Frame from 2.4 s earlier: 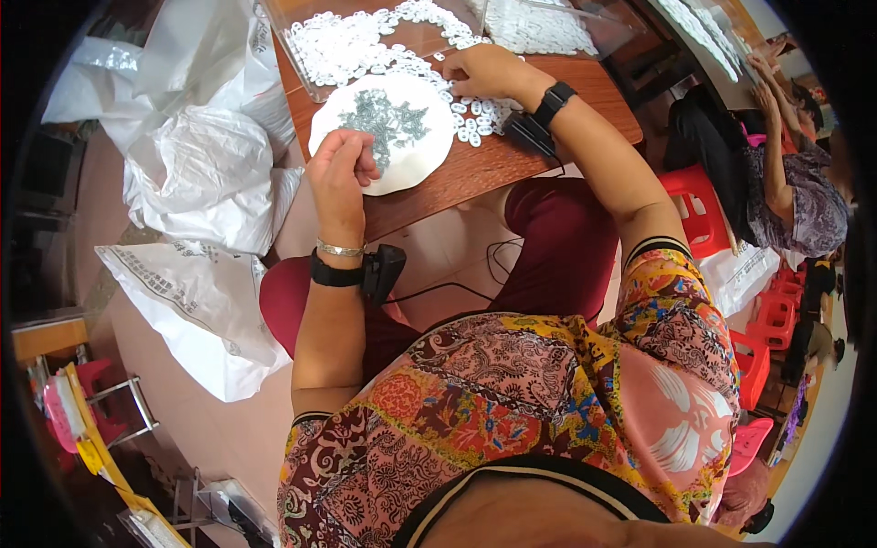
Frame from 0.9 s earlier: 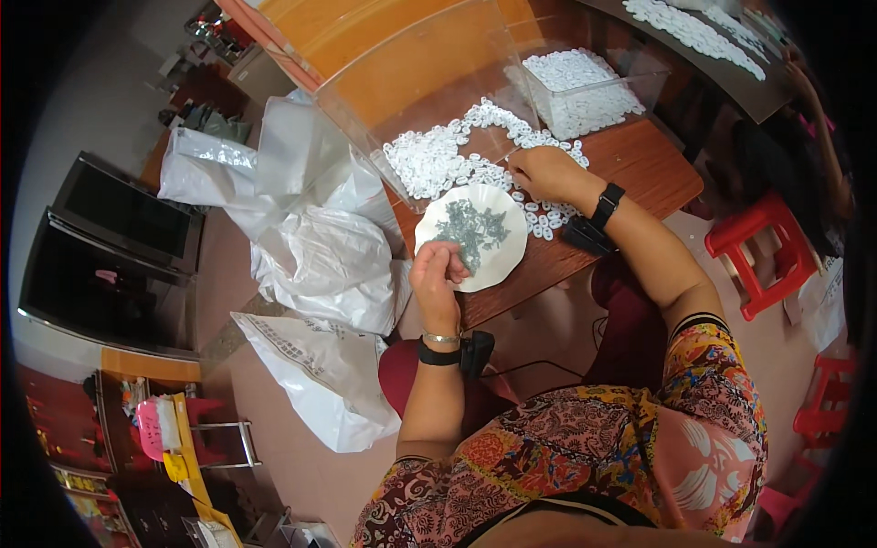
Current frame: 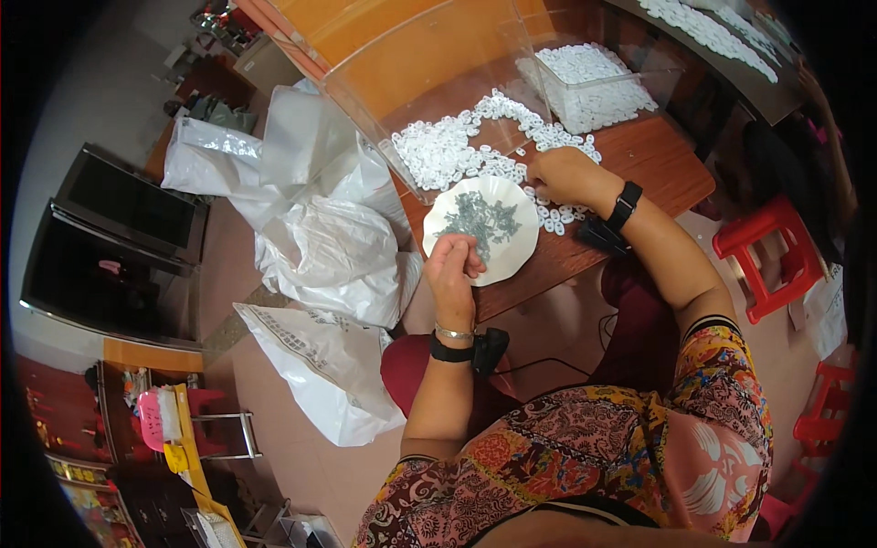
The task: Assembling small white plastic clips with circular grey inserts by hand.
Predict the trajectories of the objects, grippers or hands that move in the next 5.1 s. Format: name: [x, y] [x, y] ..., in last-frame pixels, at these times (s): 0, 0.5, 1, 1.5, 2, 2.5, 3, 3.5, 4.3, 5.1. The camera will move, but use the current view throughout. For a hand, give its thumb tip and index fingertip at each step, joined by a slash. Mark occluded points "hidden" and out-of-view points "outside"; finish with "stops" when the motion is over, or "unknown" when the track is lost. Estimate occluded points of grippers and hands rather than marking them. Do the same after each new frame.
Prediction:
white plastic clip half: hidden hidden hidden hidden hidden hidden hidden [478, 238] [443, 241] [452, 239]
left hand: [461, 241]/[474, 242] [461, 241]/[475, 243] [452, 239]/[466, 240] [449, 242]/[466, 243] [448, 242]/[465, 243] [456, 241]/[473, 244] [456, 243]/[471, 243] [477, 243]/[486, 249] [435, 242]/[444, 252] [451, 243]/[460, 251]
right hand: [539, 187]/[540, 185] [550, 188]/[548, 185] [534, 174]/[534, 172] [538, 164]/[535, 157] [536, 163]/[535, 160] [527, 163]/[528, 158] [516, 175]/[518, 173] [490, 238]/[495, 234] [491, 217]/[493, 214] [497, 224]/[494, 222]

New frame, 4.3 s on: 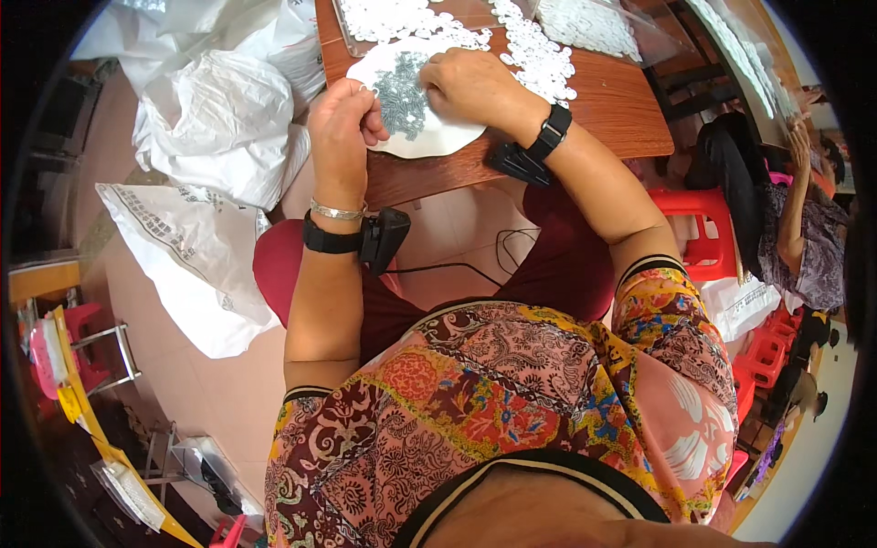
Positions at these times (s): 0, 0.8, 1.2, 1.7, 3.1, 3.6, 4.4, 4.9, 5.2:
white plastic clip half: [374, 93] [386, 94] [387, 94] [385, 94] [387, 93] [412, 94] stops
small round grey insert: hidden hidden hidden hidden hidden [423, 74] [418, 93] stops
left hand: [362, 93]/[372, 108] [383, 99]/[392, 111] [385, 99]/[393, 110] [385, 97]/[396, 108] [386, 94]/[397, 107] [412, 98]/[420, 114] [418, 106]/[419, 124] stops

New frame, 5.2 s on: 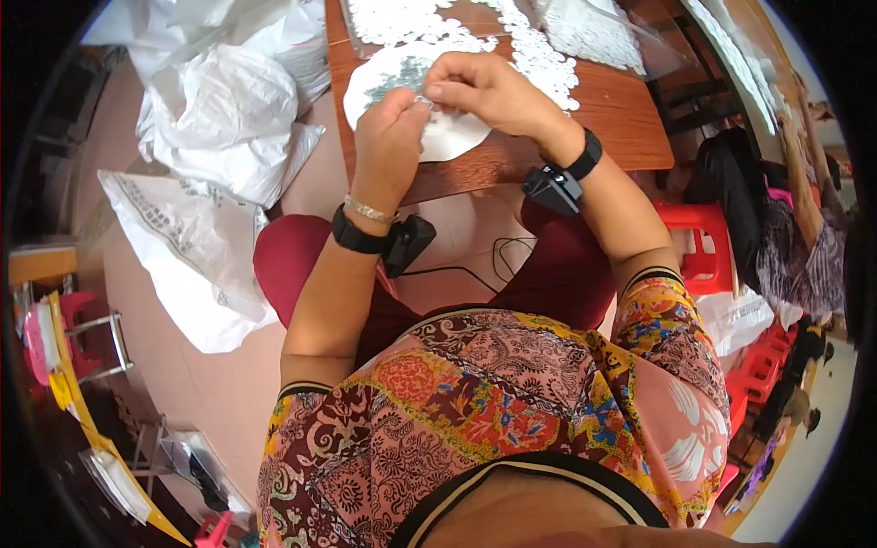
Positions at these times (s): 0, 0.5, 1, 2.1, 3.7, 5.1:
white plastic clip half: hidden hidden [505, 62] [433, 90] [424, 93] [425, 109]
left hand: [422, 106]/[424, 123] [417, 103]/[420, 120] [405, 99]/[410, 119] [418, 95]/[435, 103] [416, 103]/[430, 119] [408, 104]/[434, 116]
right hand: [430, 92]/[432, 99] [449, 65]/[453, 69] [511, 66]/[512, 61] [441, 89]/[433, 87] [434, 111]/[427, 88] [425, 115]/[417, 102]

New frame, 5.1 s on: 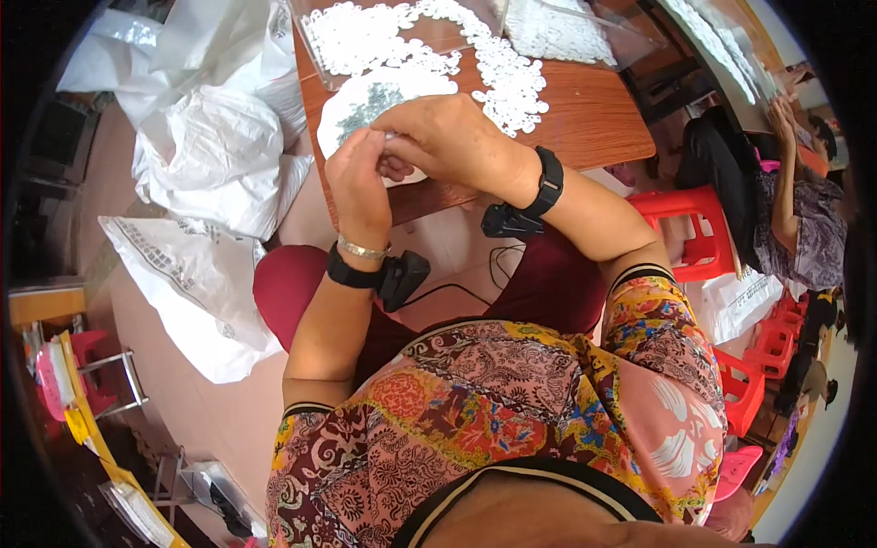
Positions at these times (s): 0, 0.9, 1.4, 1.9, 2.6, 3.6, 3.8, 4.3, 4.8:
left hand: [374, 133]/[401, 141] [337, 125]/[363, 127] [340, 123]/[366, 127] [343, 124]/[369, 128] [348, 124]/[374, 127] [364, 133]/[384, 136] [366, 132]/[383, 143] [352, 127]/[365, 141] [364, 132]/[376, 148]
right hand: [391, 142]/[382, 129] [488, 63]/[482, 62] [484, 60]/[481, 59] [459, 69]/[458, 63] [457, 73]/[458, 66] [384, 147]/[379, 130] [386, 144]/[381, 127] [487, 57]/[485, 54] [480, 63]/[481, 65]

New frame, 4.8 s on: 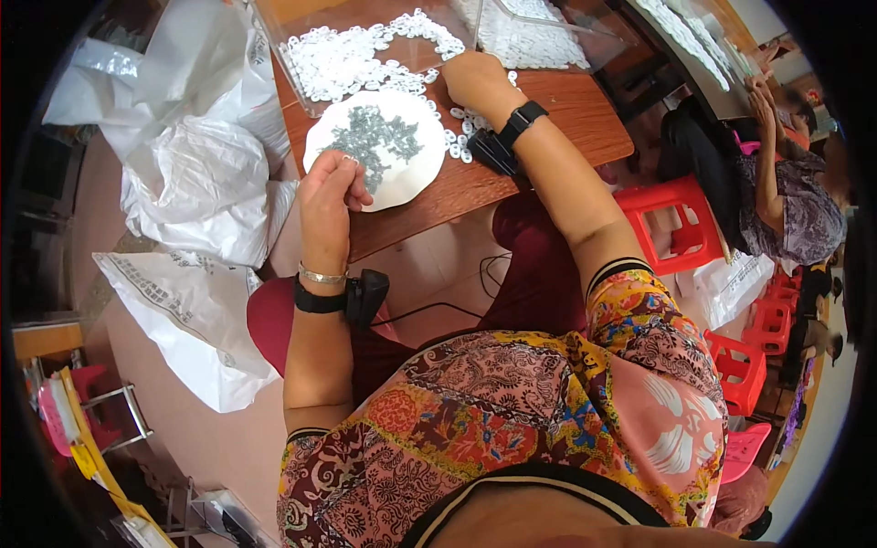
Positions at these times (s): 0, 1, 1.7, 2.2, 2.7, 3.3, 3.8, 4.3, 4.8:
white plastic clip half: [351, 159] [364, 158] [361, 154] [376, 153] [375, 152] [373, 151] [375, 154] [360, 152] [355, 153]
small round grey insert: hidden hidden hidden [382, 127] [376, 142] [375, 143] [373, 150] hidden hidden
left hand: [349, 158]/[361, 173] [365, 162]/[374, 171] [362, 158]/[372, 169] [377, 157]/[386, 171] [376, 156]/[380, 174] [374, 156]/[382, 174] [376, 160]/[383, 175] [357, 155]/[369, 167] [354, 158]/[364, 170]
right hand: [456, 77]/[457, 80] [425, 72]/[420, 69] [405, 88]/[431, 104] [384, 126]/[398, 141] [377, 137]/[393, 150] [377, 138]/[391, 151] [374, 146]/[392, 155] [401, 101]/[407, 104] [457, 105]/[457, 103]

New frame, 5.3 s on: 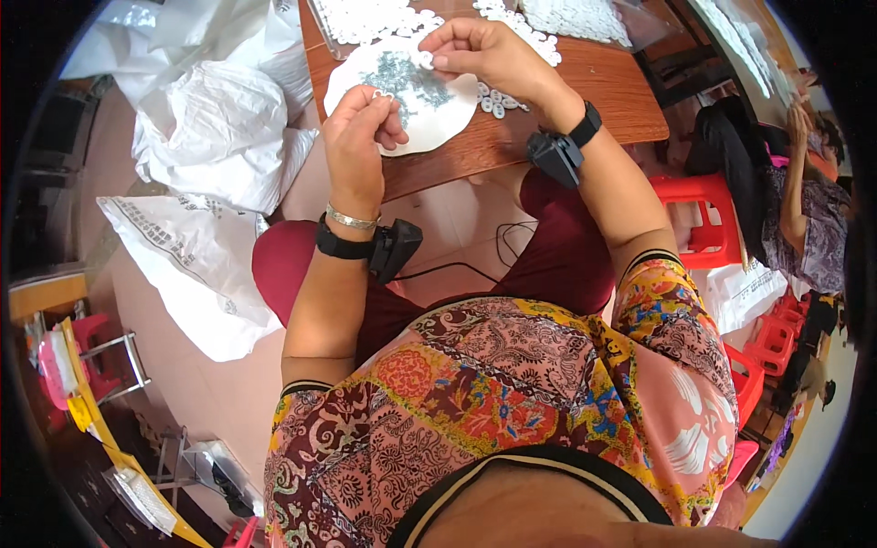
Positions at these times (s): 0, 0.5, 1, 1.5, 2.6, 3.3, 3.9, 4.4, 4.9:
white plastic clip half: [380, 95] [392, 91] [389, 89] [402, 93] [409, 97] [402, 100] [406, 105] [399, 107] [397, 100]
white plastic clip half: [423, 59] [410, 72] [409, 85] [418, 79] [415, 92] [399, 91] [406, 99] [400, 104] [399, 96]
left hand: [378, 97]/[395, 107] [388, 95]/[404, 106] [382, 93]/[400, 104] [402, 98]/[410, 111] [410, 106]/[416, 120] [390, 99]/[405, 112] [387, 97]/[409, 109] [379, 103]/[405, 113] [380, 98]/[403, 111]
right hand: [435, 60]/[424, 53] [420, 79]/[401, 66] [416, 84]/[405, 81] [420, 71]/[404, 70] [418, 87]/[407, 85] [413, 108]/[390, 81] [406, 112]/[392, 86] [398, 113]/[388, 98] [401, 112]/[393, 87]

